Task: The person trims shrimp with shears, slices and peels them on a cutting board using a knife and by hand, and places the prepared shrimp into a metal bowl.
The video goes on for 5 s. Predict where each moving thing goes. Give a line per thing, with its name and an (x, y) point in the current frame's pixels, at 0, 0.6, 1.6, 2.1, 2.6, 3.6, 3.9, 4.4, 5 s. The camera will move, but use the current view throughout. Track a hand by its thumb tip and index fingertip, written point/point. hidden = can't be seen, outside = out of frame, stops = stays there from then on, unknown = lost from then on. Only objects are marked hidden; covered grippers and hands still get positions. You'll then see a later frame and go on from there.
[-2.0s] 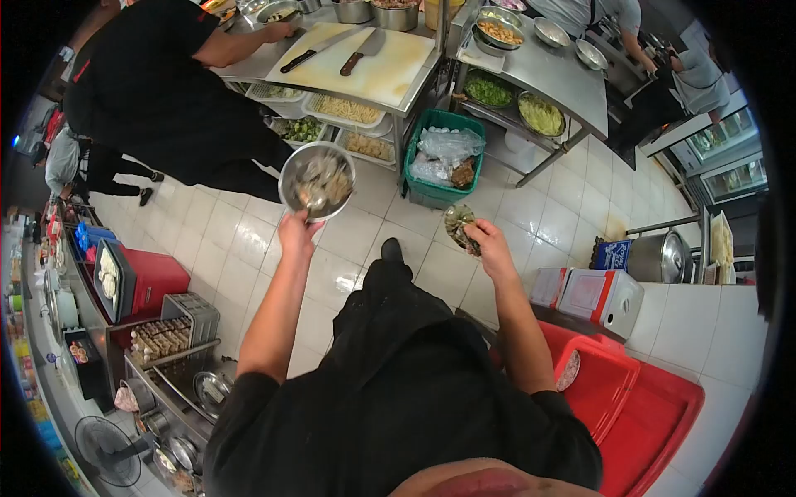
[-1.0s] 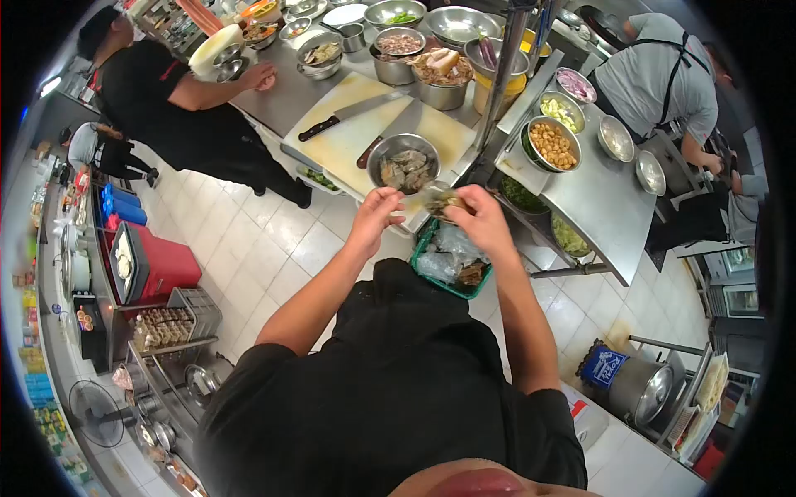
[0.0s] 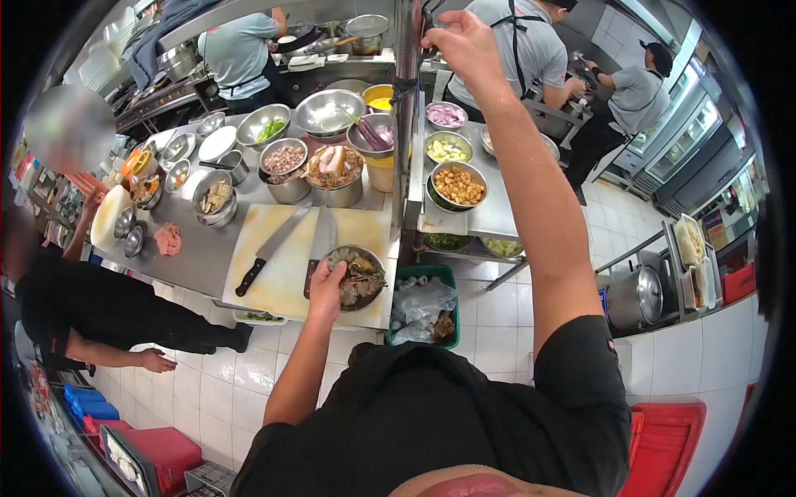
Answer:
large whole shrimp: (356, 265) (356, 271) (389, 271) (394, 264) (407, 266) (403, 271) (404, 267) (408, 261) (405, 251)
dark-handled kitchen shears: (429, 22) (539, 96) hidden hidden (463, 293) (451, 304) (446, 301) (446, 294) (444, 286)
left hand: (342, 263)/(346, 255) (342, 264)/(342, 256) (372, 266)/(375, 259) (374, 257)/(380, 245) (386, 247)/(398, 242) (383, 249)/(397, 246) (382, 245)/(397, 241) (389, 238)/(403, 232) (395, 233)/(404, 222)
right hand: (427, 32)/(440, 20) (585, 124)/(561, 82) (484, 369)/(483, 372) (478, 366)/(469, 354) (481, 303)/(450, 309) (456, 315)/(445, 321) (443, 316)/(438, 317) (438, 307)/(435, 309) (437, 301)/(435, 305)

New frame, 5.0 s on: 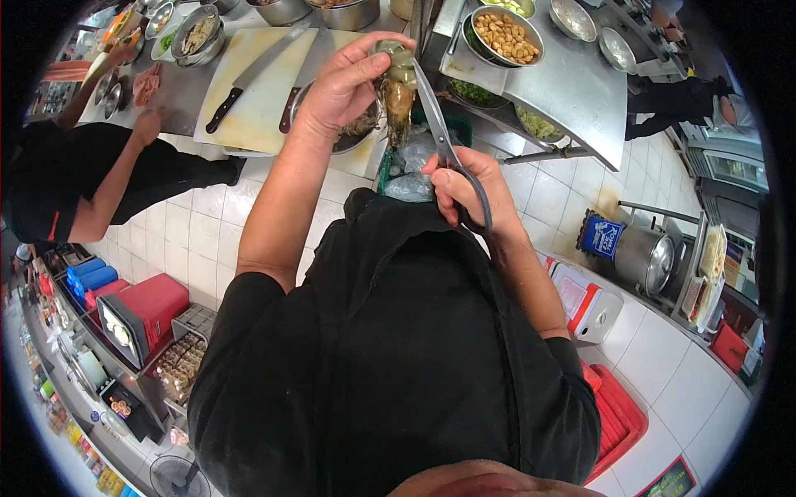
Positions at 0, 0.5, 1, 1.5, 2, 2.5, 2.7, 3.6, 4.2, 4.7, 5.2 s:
large whole shrimp: (398, 87) (389, 87) (373, 83) (380, 101) (366, 83) (338, 83) (331, 88) (318, 85) (342, 97) (281, 64) (272, 58)
dark-handled kitchen shears: (446, 152) (447, 148) (437, 149) (442, 169) (437, 155) (405, 143) (393, 144) (382, 125) (414, 141) (352, 107) (338, 100)
left hand: (383, 56)/(407, 46) (373, 56)/(397, 45) (354, 55)/(382, 41) (358, 80)/(381, 60) (343, 58)/(367, 34) (317, 61)/(339, 40) (311, 69)/(335, 52) (308, 64)/(328, 53) (338, 79)/(352, 72) (277, 45)/(299, 34) (268, 45)/(290, 27)
right hand: (430, 172)/(427, 175) (434, 171)/(431, 170) (421, 171)/(417, 173) (430, 191)/(426, 191) (423, 178)/(417, 178) (389, 162)/(389, 164) (378, 164)/(381, 169) (375, 150)/(376, 155) (410, 164)/(413, 170) (336, 125)/(345, 127) (323, 127)/(334, 128)

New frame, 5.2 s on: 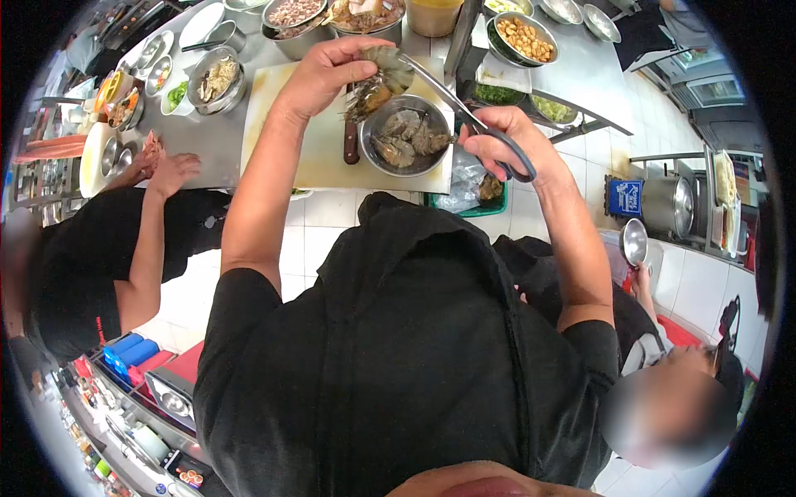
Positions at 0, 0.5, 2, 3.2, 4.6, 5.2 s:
large whole shrimp: (379, 80) (392, 69) (386, 89) (391, 109) (385, 117) (388, 127)
dark-handled kitchen shears: (470, 119) (492, 109) (497, 110) (485, 117) (516, 149) (510, 171)
left hand: (376, 65)/(390, 48) (386, 53)/(395, 38) (391, 81)/(403, 67) (395, 106)/(407, 94) (384, 108)/(386, 98) (371, 115)/(370, 97)
right hand: (464, 145)/(466, 145) (489, 129)/(489, 136) (497, 130)/(499, 132) (483, 138)/(496, 138) (521, 160)/(508, 166) (497, 167)/(499, 177)

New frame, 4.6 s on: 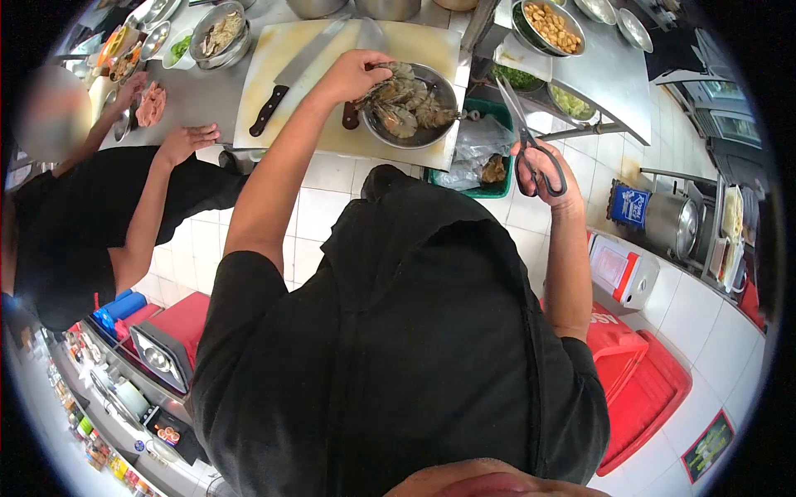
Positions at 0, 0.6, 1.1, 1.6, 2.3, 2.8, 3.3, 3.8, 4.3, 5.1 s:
large whole shrimp: (391, 84) (392, 95) (392, 95) (392, 95) (419, 86) (440, 81) (437, 96) (404, 94) (412, 73) (438, 60)
dark-handled kitchen shears: (526, 137) (516, 158) (499, 141) (513, 132) (514, 138) (468, 100) (473, 84) (478, 83) (453, 65) (467, 48)
left hand: (390, 75)/(394, 65) (374, 81)/(375, 61) (234, 67)/(218, 51) (296, 42)/(294, 25) (446, 125)/(450, 107) (452, 76)/(448, 67) (445, 107)/(446, 79) (396, 85)/(406, 81) (390, 62)/(400, 65) (406, 138)/(411, 123)
right hand: (529, 149)/(515, 153) (503, 151)/(504, 162) (488, 145)/(490, 153) (504, 138)/(501, 146) (504, 142)/(505, 155) (449, 102)/(462, 86) (456, 74)/(454, 75) (458, 91)/(471, 69) (433, 72)/(434, 55) (452, 54)/(463, 40)

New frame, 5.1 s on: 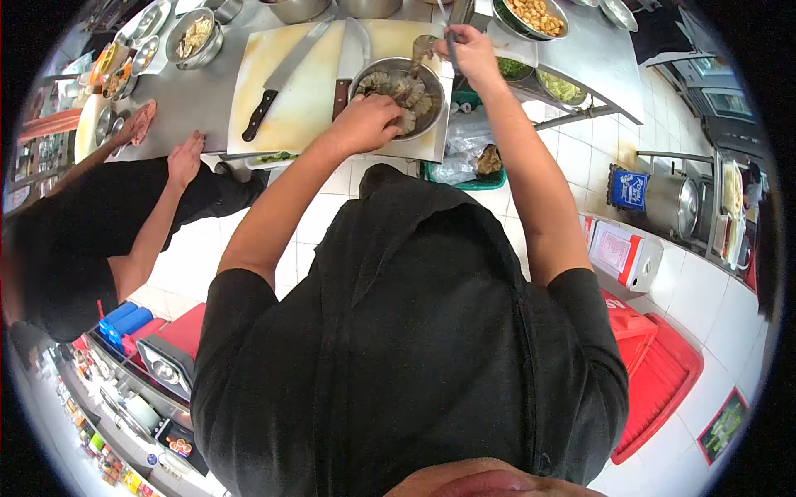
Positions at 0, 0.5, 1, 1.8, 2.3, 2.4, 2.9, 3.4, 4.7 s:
dark-handled kitchen shears: (449, 37) (444, 49) (429, 77) (451, 116) (466, 117) (466, 118) (468, 115) (453, 116) (464, 104)
small raw shrimp: (404, 119) (405, 115) (404, 71) (383, 76) (396, 68) stops
left hand: (395, 130)/(399, 115) (396, 122)/(397, 107) (402, 75)/(402, 73) (367, 72)/(378, 61) (381, 60)/(395, 50) (382, 59)/(397, 48) (387, 63)/(401, 54) stops
right hand: (435, 44)/(445, 31) (434, 50)/(452, 39) (411, 87)/(420, 67) (450, 128)/(445, 138) (464, 131)/(462, 140) (464, 132)/(465, 144) (466, 131)/(475, 147) (447, 132)/(445, 132) (457, 121)/(455, 125)

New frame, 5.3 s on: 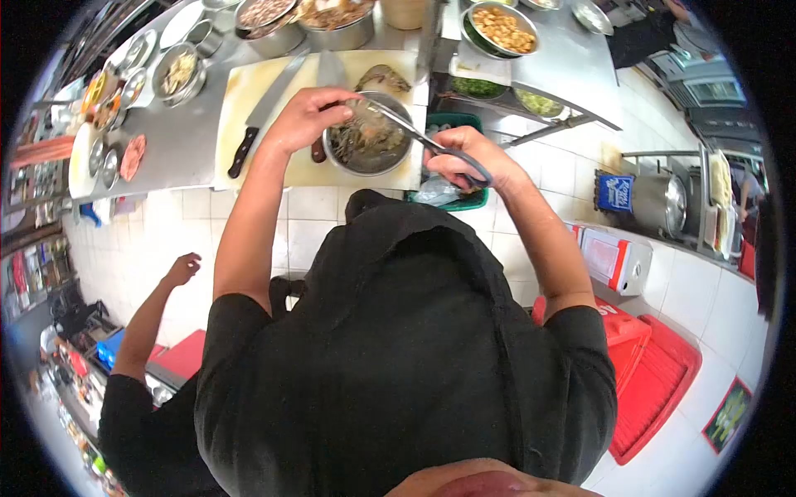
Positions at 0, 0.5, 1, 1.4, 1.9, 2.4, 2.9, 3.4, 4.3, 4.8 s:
dark-handled kitchen shears: (429, 144) (431, 147) (428, 145) (425, 149) (424, 163) (415, 156) (407, 149) (460, 140) (457, 148) (405, 107)
small raw shrimp: (364, 116) (359, 125) (355, 129) (354, 136) (356, 154) (357, 157) (354, 153) (366, 122) hidden hidden
small raw shrimp: hidden hidden hidden hidden hidden hidden hidden hidden (378, 123) (374, 97)
left hand: (349, 111)/(359, 100) (343, 121)/(357, 113) (345, 125)/(359, 113) (340, 132)/(353, 121) (346, 152)/(353, 139) (349, 154)/(356, 143) (345, 152)/(352, 142) (357, 113)/(357, 97) (369, 117)/(373, 107) (359, 101)/(366, 90)
right hand: (428, 166)/(431, 167) (433, 169)/(437, 166) (428, 165)/(434, 166) (427, 170)/(433, 170) (429, 184)/(434, 182) (423, 177)/(430, 172) (414, 170)/(424, 166) (454, 153)/(455, 158) (450, 161)/(446, 158) (382, 117)/(388, 91)

